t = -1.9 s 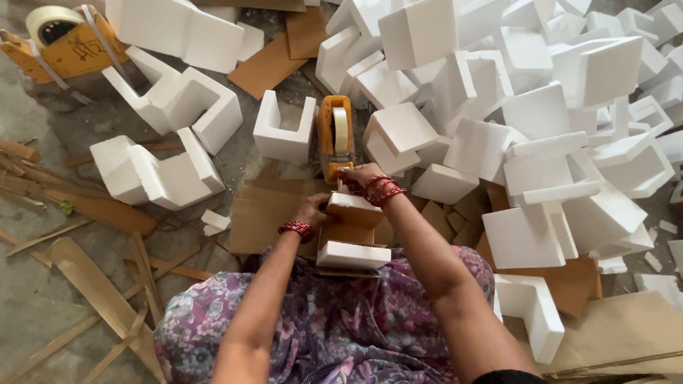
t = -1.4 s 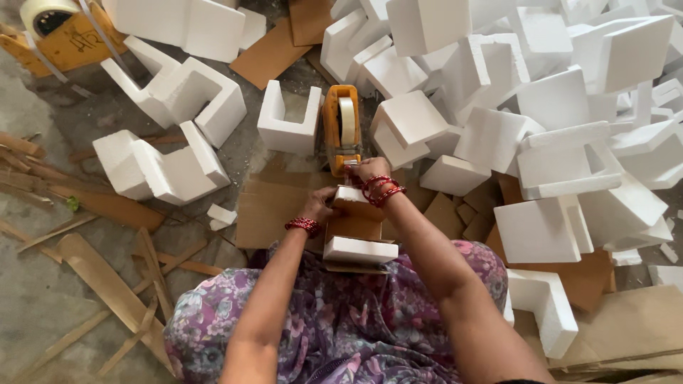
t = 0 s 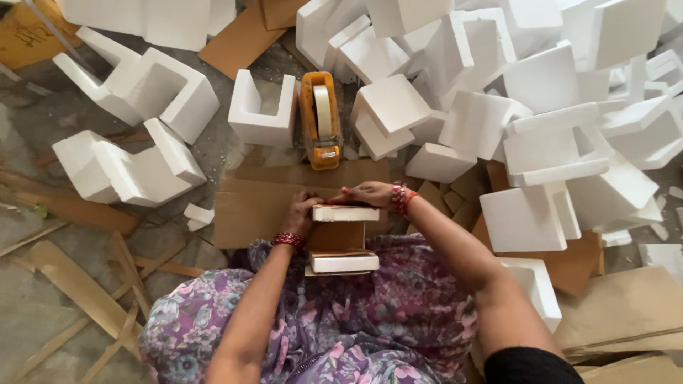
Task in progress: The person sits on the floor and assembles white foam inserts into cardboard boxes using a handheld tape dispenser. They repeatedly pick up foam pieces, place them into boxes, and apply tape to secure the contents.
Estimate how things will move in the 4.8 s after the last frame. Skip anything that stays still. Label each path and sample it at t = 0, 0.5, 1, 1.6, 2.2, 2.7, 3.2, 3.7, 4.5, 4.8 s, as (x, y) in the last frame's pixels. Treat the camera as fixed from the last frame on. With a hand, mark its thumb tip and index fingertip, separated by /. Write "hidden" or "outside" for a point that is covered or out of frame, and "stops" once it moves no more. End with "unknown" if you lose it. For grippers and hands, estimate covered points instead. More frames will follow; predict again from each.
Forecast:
cardboard-lined U-shaped foam insert: (343, 238) (338, 234) (340, 233) (333, 238) (340, 209) (322, 218) (317, 214) (318, 214) (322, 210) (321, 209)
left hand: (324, 212)/(324, 200) (324, 216)/(317, 202) (327, 215)/(319, 204) (276, 224)/(269, 217) (319, 210)/(295, 183) (300, 202)/(321, 176) (299, 196)/(313, 176) stops
right hand: (348, 191)/(338, 201) (352, 164)/(347, 175) (341, 194)/(346, 202) (348, 223)/(338, 201) (354, 217)/(359, 207) (338, 212)/(335, 168) (337, 198)/(322, 170) (337, 159)/(334, 148) (343, 194)/(343, 198) (341, 206)/(340, 204)

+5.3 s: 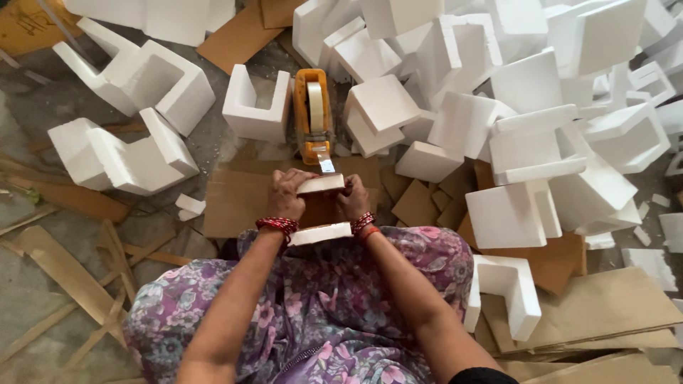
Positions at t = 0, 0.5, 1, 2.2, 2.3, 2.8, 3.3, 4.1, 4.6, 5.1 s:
cardboard-lined U-shaped foam insert: (321, 209) (319, 216) (320, 220) (316, 224) (320, 226) (320, 222) (336, 211) (334, 210) (333, 212) (339, 220)
left hand: (295, 194)/(315, 177) (295, 203)/(315, 184) (294, 205)/(314, 185) (292, 202)/(306, 187) (294, 205)/(310, 190) (294, 205)/(294, 185) (321, 197)/(320, 173) (309, 196)/(321, 176) (314, 205)/(325, 179) (325, 201)/(323, 187)
right hand: (338, 192)/(345, 186) (327, 149)/(325, 162) (321, 160)/(319, 165) (328, 190)/(325, 170) (328, 210)/(320, 182) (334, 199)/(336, 182) (324, 137)/(329, 144) (331, 214)/(330, 217) (330, 207)/(330, 196) (329, 205)/(331, 205)

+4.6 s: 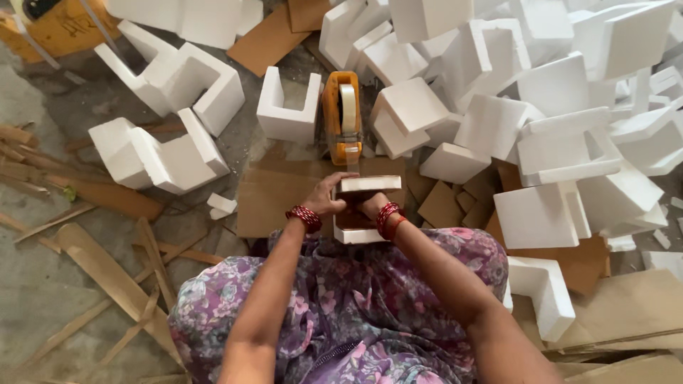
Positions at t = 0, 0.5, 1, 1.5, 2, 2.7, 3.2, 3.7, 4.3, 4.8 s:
cardboard-lined U-shaped foam insert: (365, 209) (364, 218) (371, 218) (369, 218) (374, 220) (377, 219) (374, 203) (356, 208) (353, 203) (357, 200)
left hand: (346, 202)/(357, 176) (350, 200)/(347, 186) (353, 206)/(351, 188) (355, 203)/(352, 184) (354, 201)/(345, 180) (365, 208)/(353, 194) (346, 200)/(339, 185) (337, 192)/(339, 176) (337, 187)/(337, 174) (338, 187)/(345, 172)
right hand: (352, 206)/(351, 196) (355, 203)/(356, 204) (344, 153)/(346, 162) (354, 164)/(357, 163) (368, 180)/(372, 178) (369, 198)/(371, 183) (398, 198)/(408, 178) (368, 141)/(368, 139) (361, 168)/(358, 170) (362, 210)/(361, 204)

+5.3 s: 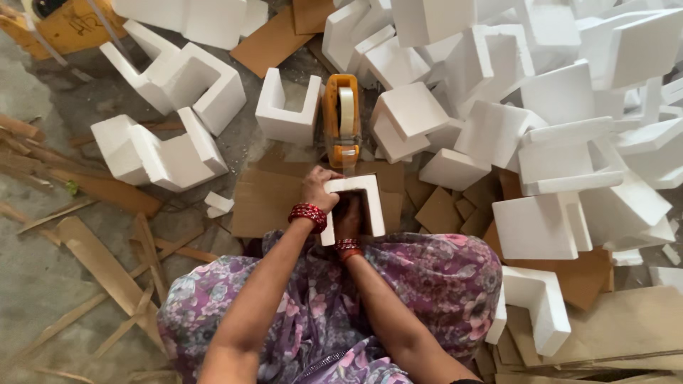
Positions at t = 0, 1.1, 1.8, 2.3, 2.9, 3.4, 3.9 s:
cardboard-lined U-shaped foam insert: (353, 207) (356, 222) (358, 233) (344, 241) (353, 256) (355, 261) (332, 241)
left hand: (332, 192)/(342, 178) (338, 207)/(338, 192) (337, 219)/(339, 207) (340, 262)/(336, 261) (347, 272)/(343, 271) (349, 280)/(343, 278) (333, 265)/(324, 259)
right hand: (345, 198)/(343, 191) (347, 150)/(344, 157) (341, 190)/(352, 184) (329, 208)/(334, 189) (341, 211)/(347, 176) (349, 225)/(356, 186) (336, 255)/(324, 239)

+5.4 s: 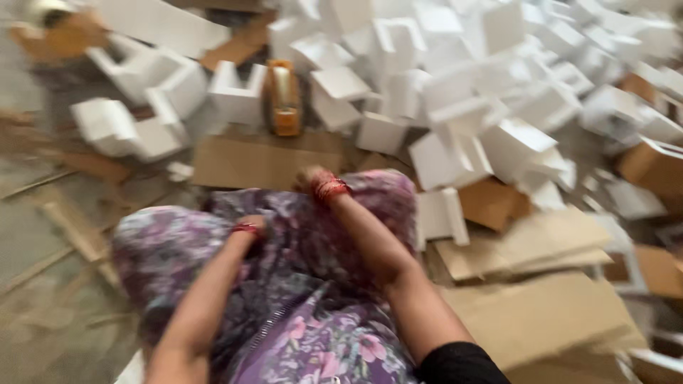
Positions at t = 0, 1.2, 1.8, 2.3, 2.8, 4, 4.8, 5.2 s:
white U-shaped foam insert: (336, 96) (340, 90) (360, 73) (345, 101) (346, 103) (341, 109) (326, 141) (316, 148)
brown cardboard strip: (265, 164) (265, 164) (265, 164) (249, 157) (261, 147) (267, 162) (282, 167) (282, 169)
left hand: (257, 231)/(254, 230) (268, 207)/(265, 207) (267, 196)/(269, 195) (255, 165)/(276, 149) (286, 179)/(283, 135) (274, 183)/(296, 137) (282, 181)/(278, 147) (209, 170)/(207, 164)
right hand: (293, 183)/(296, 175) (348, 77)/(350, 62) (370, 71)/(383, 71) (358, 94)/(371, 91) (356, 94)/(371, 90) (355, 96)/(371, 90) (339, 129)/(353, 108) (323, 130)/(340, 102)

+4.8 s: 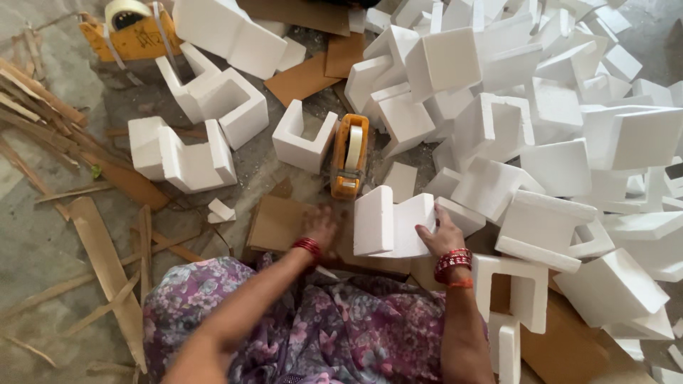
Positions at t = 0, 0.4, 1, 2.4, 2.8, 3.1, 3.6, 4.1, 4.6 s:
white U-shaped foam insert: (394, 223) (379, 229) (372, 220) (348, 215) (337, 216) stops
brown cardboard strip: (336, 235) (332, 230) (325, 221) (312, 217) (331, 222) (343, 225) (374, 229) (377, 229) (349, 235)
left hand: (335, 257)/(338, 216) (259, 222)/(257, 213) (264, 216)/(262, 208) (277, 205)/(276, 191) (306, 212)/(304, 199) (322, 221)/(313, 201) stops
right hand: (417, 226)/(438, 202) (397, 223)/(426, 195) (343, 237)/(362, 208) (315, 218)/(332, 202) (299, 231)/(316, 200) (300, 240)/(309, 218) (408, 234)/(412, 230) (405, 237)/(413, 234) (357, 229)/(369, 219)

